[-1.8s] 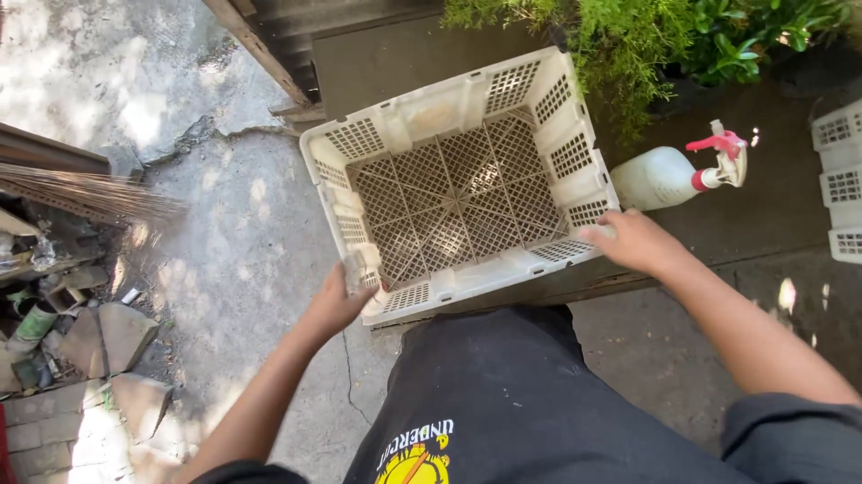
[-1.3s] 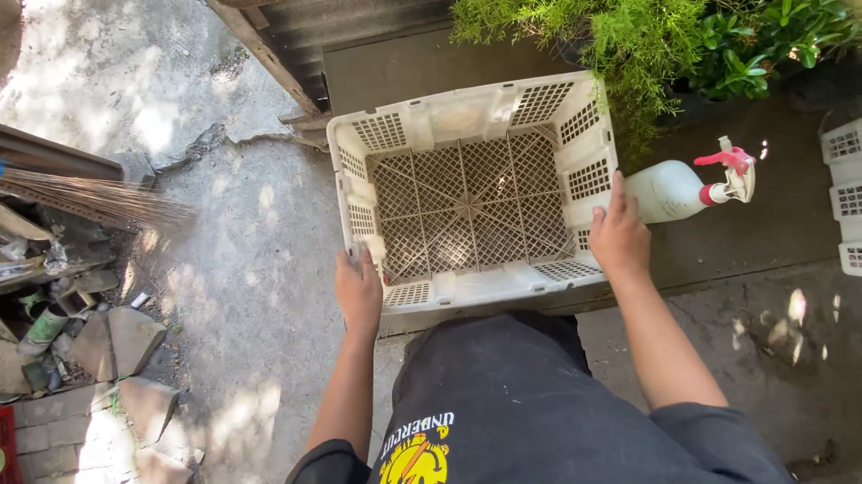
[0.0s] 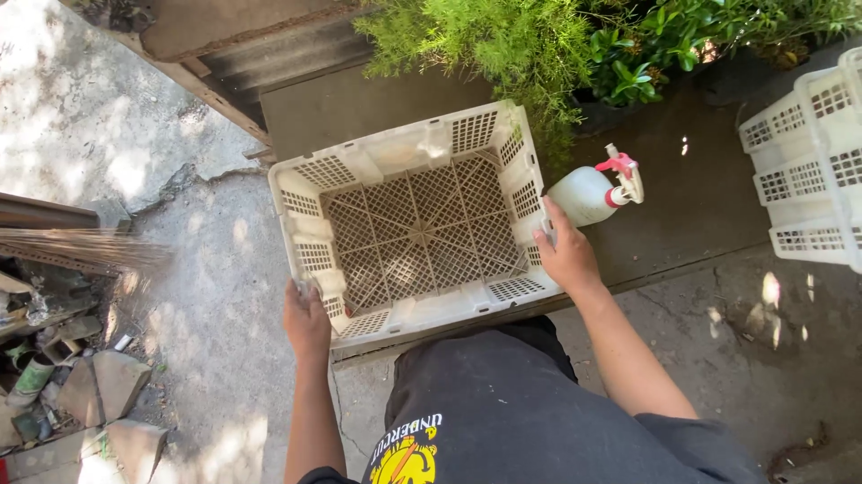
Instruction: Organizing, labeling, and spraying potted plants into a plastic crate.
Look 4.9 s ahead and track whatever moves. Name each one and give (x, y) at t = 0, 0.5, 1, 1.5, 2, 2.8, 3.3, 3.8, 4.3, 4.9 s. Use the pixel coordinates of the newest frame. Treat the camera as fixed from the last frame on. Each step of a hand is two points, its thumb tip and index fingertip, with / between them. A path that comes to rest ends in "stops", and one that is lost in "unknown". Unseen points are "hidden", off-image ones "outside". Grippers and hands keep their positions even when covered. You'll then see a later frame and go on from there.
white plastic crate: (415, 226) (466, 312) stops
small leafy plant in black pot: (620, 78) (620, 78) (620, 78) (633, 117) (630, 140) (674, 133) (415, 256) (420, 264) (424, 260) (413, 274)
left hand: (312, 292)/(291, 281) (469, 260)/(450, 232) (569, 217)/(574, 204) (570, 145)/(547, 144) (561, 155)/(554, 151) (561, 142)/(548, 145) (370, 272)/(365, 271) (379, 283)/(372, 270) (375, 280)/(368, 271) (365, 284)/(358, 274)
right hand: (536, 234)/(548, 197) (624, 234)/(626, 229) (645, 219)/(646, 211) (651, 148)/(663, 129) (647, 171)/(641, 158) (733, 127)/(711, 123) (462, 247)/(464, 246) (455, 273)/(459, 267) (460, 268)/(458, 263) (485, 281)/(488, 277)

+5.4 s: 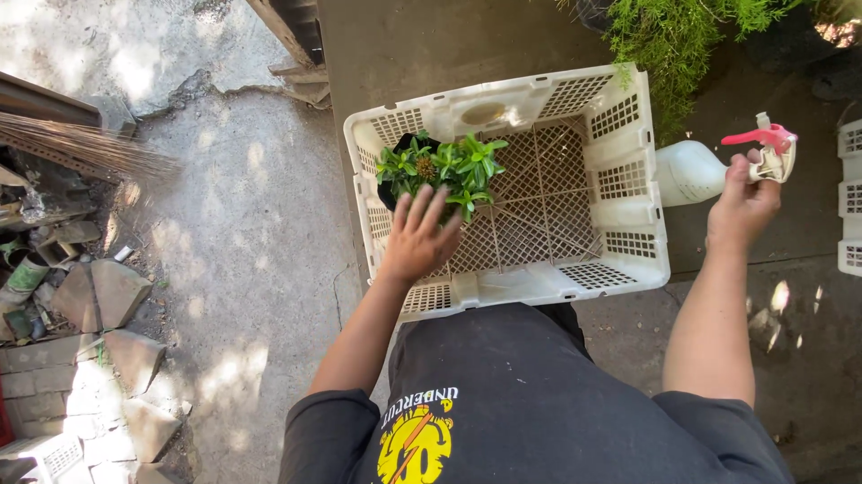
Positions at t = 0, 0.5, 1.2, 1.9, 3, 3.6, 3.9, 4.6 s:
small leafy plant in black pot: (431, 175) (433, 180) (426, 180) (418, 176) (414, 178) (418, 173) (419, 167) (442, 151)
white spray bottle with pink trigger: (710, 169) (556, 228) (511, 247) (514, 223) (527, 232) (555, 227) (548, 215) (527, 207)
left hand: (456, 234)/(459, 209) (420, 200)/(426, 178) (414, 202)/(417, 178) (415, 203)/(417, 171) (401, 214)/(399, 167) (402, 202)/(395, 158) (409, 203)/(400, 154) (430, 187)/(409, 140)
right hand: (740, 163)/(753, 152) (544, 215)/(550, 183) (477, 239)/(487, 230) (482, 215)/(485, 195) (481, 215)/(477, 195) (499, 209)/(491, 191) (494, 202)/(487, 187) (467, 198)/(470, 181)

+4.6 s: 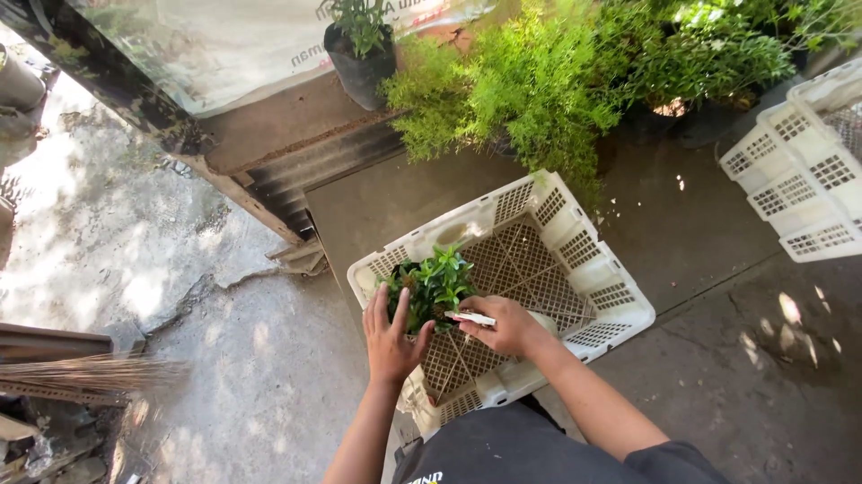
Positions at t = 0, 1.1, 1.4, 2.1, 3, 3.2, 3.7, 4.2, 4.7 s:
white spray bottle with pink trigger: (505, 327) (494, 316) (494, 315) (490, 317) (491, 316) (490, 315) (498, 320) (500, 319) (527, 314)
left hand: (430, 320)/(403, 286) (423, 316)/(388, 276) (419, 317)/(386, 277) (421, 316)/(386, 278) (415, 313)/(382, 274) (415, 312)/(382, 273) (413, 314)/(382, 276) (413, 318)/(379, 282) (412, 307)/(388, 277)
right hand: (462, 324)/(462, 307) (461, 314)/(458, 304) (459, 314)/(458, 305) (458, 315)/(459, 306) (461, 310)/(466, 302) (458, 312)/(464, 301) (472, 310)/(480, 301) (467, 307)/(467, 297) (508, 310)/(492, 301)

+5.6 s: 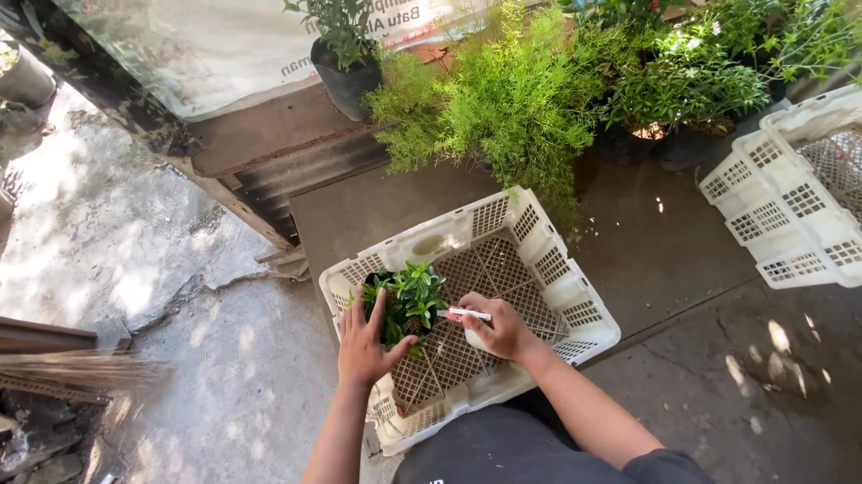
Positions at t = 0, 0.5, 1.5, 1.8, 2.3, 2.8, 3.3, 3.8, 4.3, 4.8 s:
white spray bottle with pink trigger: (485, 331) (481, 332) (485, 325) (486, 326) (492, 325) (494, 325) (495, 337) (507, 312) (521, 335) (520, 336)
left hand: (414, 336)/(380, 288) (402, 331)/(381, 286) (395, 309)/(364, 279) (425, 330)/(398, 286) (436, 294)/(426, 260) (427, 309)/(404, 272) (429, 297)/(407, 262) (398, 316)/(371, 279) (409, 318)/(372, 281) (407, 313)/(373, 278)
right hand: (462, 320)/(458, 312) (459, 318)/(457, 309) (459, 317)/(459, 307) (462, 315)/(462, 306) (470, 304)/(468, 303) (468, 306)/(466, 302) (458, 322)/(448, 310) (465, 304)/(466, 270) (445, 295)/(448, 289) (449, 302)/(452, 294)

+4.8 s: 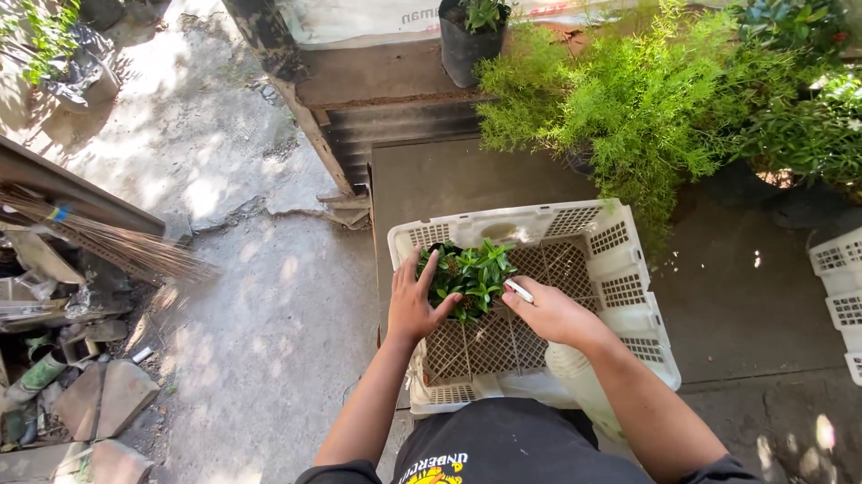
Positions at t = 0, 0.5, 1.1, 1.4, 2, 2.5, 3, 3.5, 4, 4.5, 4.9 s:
white spray bottle with pink trigger: (568, 352) (569, 354) (566, 312) (558, 333) (550, 338) (558, 333) (552, 335) (551, 333) (542, 335) (548, 332) (553, 334)
left hand: (458, 295)/(434, 251) (456, 294)/(432, 251) (457, 294)/(433, 252) (456, 295)/(433, 253) (455, 295)/(432, 253) (453, 296)/(431, 253) (453, 302)/(429, 255) (451, 302)/(429, 258) (457, 313)/(442, 267) (466, 315)/(456, 270) (429, 286)/(412, 255)
right hand: (506, 297)/(507, 290) (504, 301)/(504, 292) (514, 284)/(508, 269) (511, 300)/(506, 295) (506, 320)/(506, 316) (529, 297)/(526, 313) (515, 301)/(514, 311) (521, 297)/(518, 306) (507, 303)/(508, 299) (525, 294)/(521, 297) (533, 289)/(520, 281)

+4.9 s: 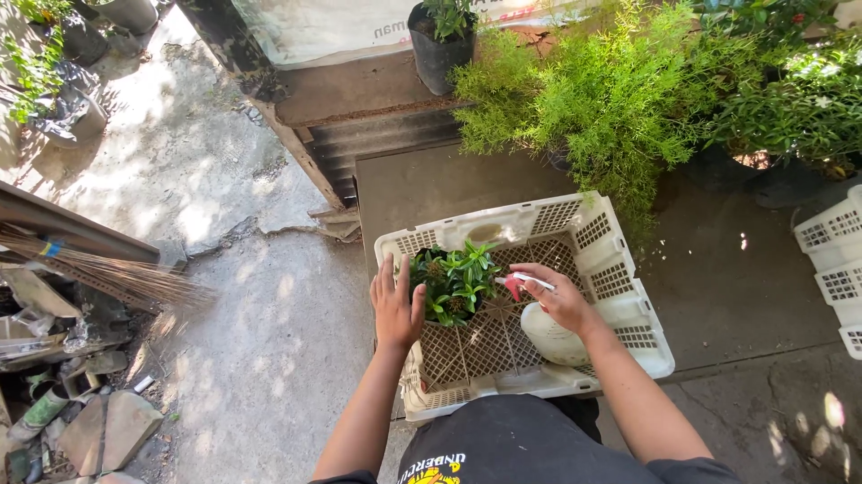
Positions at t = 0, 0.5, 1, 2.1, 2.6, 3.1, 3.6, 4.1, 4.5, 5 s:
white spray bottle with pink trigger: (550, 324) (541, 336) (525, 332) (525, 338) (533, 336) (529, 333) (536, 331) (541, 333) (548, 339) (545, 342)
left hand: (423, 286)/(404, 256) (427, 286)/(406, 255) (418, 294)/(395, 259) (420, 295)/(393, 260) (451, 310)/(429, 263) (454, 319)/(442, 272) (435, 286)/(410, 251) (455, 303)/(437, 254) (452, 291)/(429, 248) (449, 301)/(424, 257)
right hand: (526, 282)/(514, 274) (510, 326)/(499, 296) (512, 317)/(502, 296) (497, 329)/(496, 319) (506, 332)/(502, 314) (504, 318)/(509, 311) (510, 318)/(512, 308) (520, 333)/(523, 322) (523, 334)/(524, 321) (517, 342)/(521, 324)

